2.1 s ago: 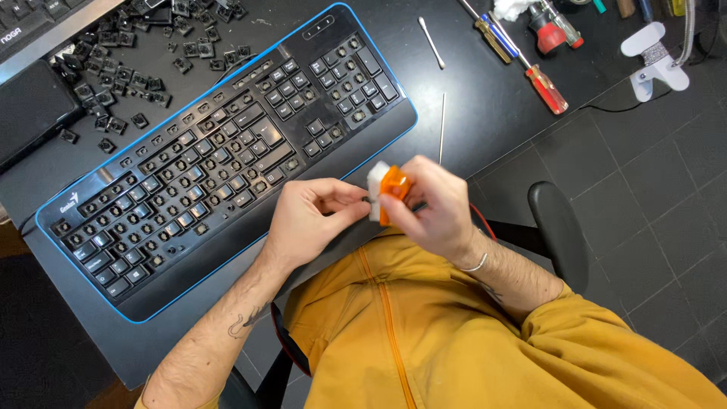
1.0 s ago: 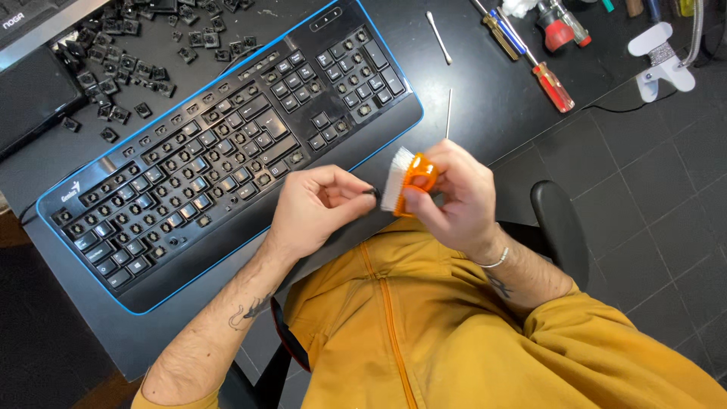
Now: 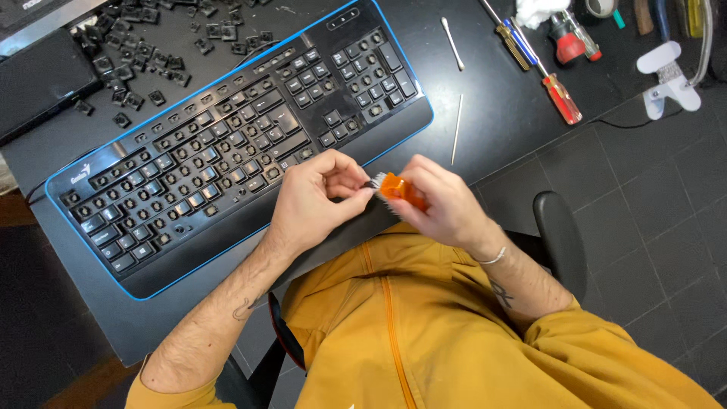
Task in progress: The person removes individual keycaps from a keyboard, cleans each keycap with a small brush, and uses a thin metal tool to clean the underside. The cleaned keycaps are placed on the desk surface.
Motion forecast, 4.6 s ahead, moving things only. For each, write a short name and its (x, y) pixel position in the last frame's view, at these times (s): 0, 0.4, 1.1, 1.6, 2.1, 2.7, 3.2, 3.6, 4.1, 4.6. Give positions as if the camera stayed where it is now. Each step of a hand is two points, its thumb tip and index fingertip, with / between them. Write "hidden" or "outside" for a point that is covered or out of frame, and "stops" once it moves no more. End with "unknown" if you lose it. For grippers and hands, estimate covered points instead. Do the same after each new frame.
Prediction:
black keycap: (368, 185) (349, 173) (98, 203) (94, 202) (97, 200) (99, 202) hidden hidden hidden hidden
left hand: (369, 195)/(365, 174) (359, 178)/(359, 160) (119, 203)/(113, 181) (110, 203)/(107, 189) (108, 203)/(108, 189) (99, 208)/(98, 215) (103, 201)/(102, 198) (100, 194)/(107, 194) (113, 210)/(109, 207) (57, 143)/(52, 125)
right hand: (389, 196)/(402, 188) (396, 194)/(408, 191) (385, 185)/(397, 193) (388, 181)/(397, 189) (385, 183)/(398, 192) (385, 186)/(398, 193) stops

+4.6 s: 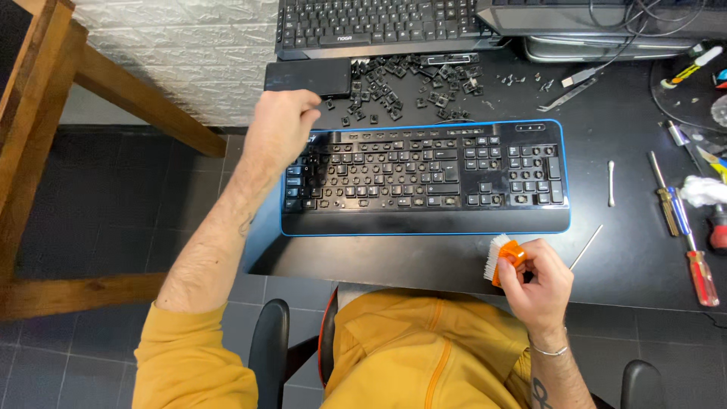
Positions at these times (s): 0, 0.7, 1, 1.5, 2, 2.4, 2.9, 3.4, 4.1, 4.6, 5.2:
orange brush with white bristles: (504, 259) (507, 258) (506, 257) (508, 256) (529, 255) (516, 253) (505, 263) (518, 261) (543, 248) (504, 256) (549, 233)
black keycap: hidden hidden (390, 87) (456, 171) (501, 231) (504, 232) (503, 243) stops
left hand: (315, 114)/(319, 103) (359, 114)/(363, 110) (380, 88)/(388, 78) (451, 186)/(458, 159) (496, 239)/(512, 223) (498, 235)/(510, 225) (501, 251)/(509, 235) (495, 250)/(505, 225) (493, 251)/(508, 227) (495, 242)/(507, 233) (494, 248)/(503, 227)
right hand: (502, 255)/(512, 263) (506, 256)/(514, 264) (500, 254)/(510, 262) (503, 252)/(512, 261) (524, 261)/(537, 260) (501, 277)/(513, 269) (486, 296)/(494, 290) (527, 286)/(521, 283) (552, 246)/(550, 255) (491, 276)/(499, 274) (541, 241)/(549, 250)

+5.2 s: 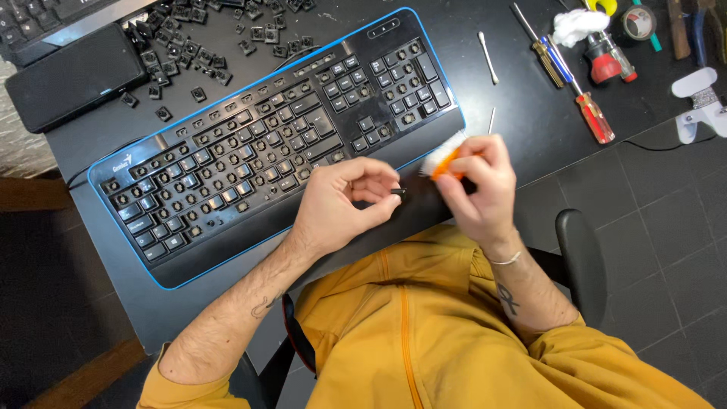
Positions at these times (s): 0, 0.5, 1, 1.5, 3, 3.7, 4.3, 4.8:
orange brush with white bristles: (444, 157) (444, 184) (422, 191) (437, 165) (427, 177) (421, 198) (424, 208) (439, 171)
black keycap: (398, 192) (395, 187) (397, 195) (396, 195) (391, 187) (392, 177) (395, 186) (392, 187)
left hand: (397, 202)/(397, 174) (393, 193)/(399, 173) (398, 203)/(401, 190) (392, 200)/(392, 187) (388, 190)/(390, 177) (390, 183)/(396, 164) (395, 193)/(398, 172) (388, 193)/(396, 171)
right hand: (440, 170)/(451, 174) (461, 213)/(457, 208) (413, 218)/(424, 214) (418, 183)/(433, 188) (425, 196)/(434, 200) (427, 234)/(430, 225) (442, 242)/(440, 231) (444, 191)/(445, 193)

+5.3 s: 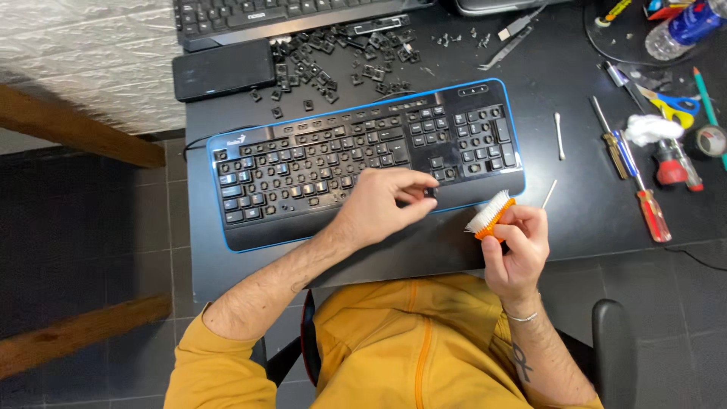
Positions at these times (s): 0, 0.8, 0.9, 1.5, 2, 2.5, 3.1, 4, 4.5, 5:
orange brush with white bristles: (491, 215) (489, 214) (489, 214) (490, 214) (487, 216) (486, 215) (487, 216) (485, 232) stops
black keycap: (431, 193) (362, 162) (363, 163) (363, 162) (363, 164) (364, 163) (366, 164) (367, 164) (367, 163) hidden
left hand: (431, 205)/(436, 182) (361, 170)/(364, 156) (362, 169)/(365, 157) (363, 171)/(364, 157) (365, 173)/(364, 159) (365, 170)/(366, 159) (366, 173)/(366, 158) (368, 170)/(369, 159) (368, 170)/(369, 158) (359, 146)/(367, 145)
right hand: (489, 233)/(492, 234) (485, 232)/(487, 233) (483, 233)/(486, 234) (483, 233)/(486, 235) (481, 235)/(485, 236) (479, 236)/(484, 236) (479, 236)/(484, 236) (497, 246)/(491, 246) stops

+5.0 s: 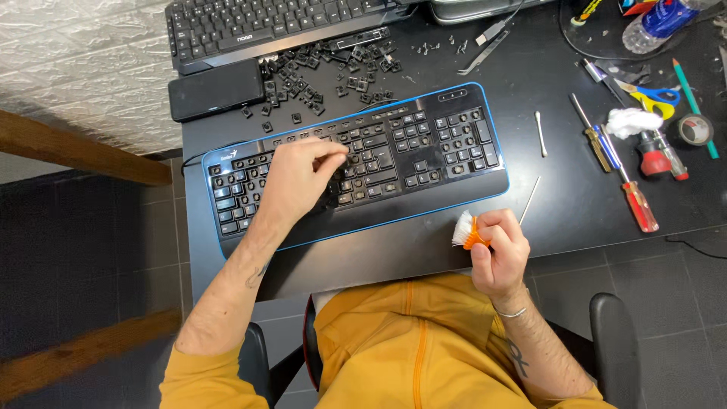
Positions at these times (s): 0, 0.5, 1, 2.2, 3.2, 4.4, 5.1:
orange brush with white bristles: (468, 231) (468, 231) (466, 228) (467, 232) (467, 230) (452, 226) (459, 226)
black keycap: hidden hidden hidden hidden (397, 134) (438, 221) (438, 226)
left hand: (342, 154)/(349, 153) (351, 180)/(358, 174) (386, 193)/(366, 172) (388, 76)/(385, 45) (395, 152)/(402, 126) (435, 227)/(440, 216) (435, 233)/(438, 219)
right hand: (479, 243)/(477, 244) (478, 244)/(476, 245) (478, 242)/(476, 243) (478, 246)/(474, 244) (473, 246)/(471, 244) (438, 246)/(449, 250) (447, 249)/(459, 252)

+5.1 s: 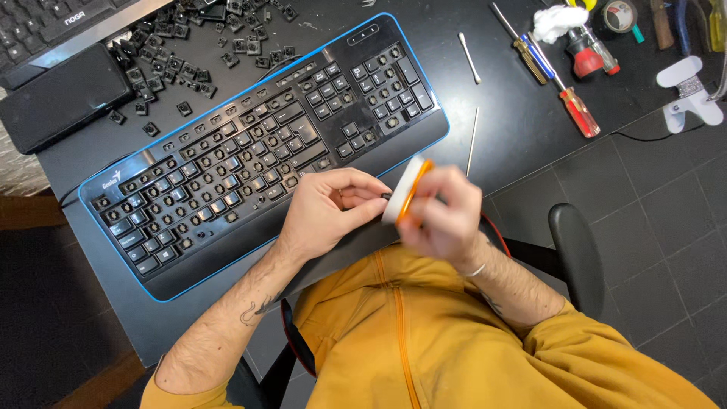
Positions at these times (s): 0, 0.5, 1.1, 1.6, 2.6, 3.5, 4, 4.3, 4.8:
orange brush with white bristles: (408, 191) (416, 168) (424, 177) (423, 166) (405, 205) (401, 201) (417, 171) (403, 202) (408, 176)
black keycap: (386, 197) (382, 194) (381, 190) (376, 186) (386, 196) (383, 204) (383, 198) stops
left hand: (385, 205)/(384, 189) (379, 201)/(378, 181) (380, 196)/(379, 177) (375, 192)/(374, 175) (387, 205)/(388, 184) (384, 210)/(384, 195) (383, 206)/(383, 188) (386, 209)/(388, 190) (382, 203)/(384, 187)
right hand: (402, 221)/(415, 218) (405, 192)/(421, 197) (427, 201)/(436, 205) (415, 186)/(425, 191) (411, 232)/(417, 225) (399, 224)/(413, 222) (402, 186)/(420, 192) (403, 227)/(417, 225) (395, 192)/(411, 200)

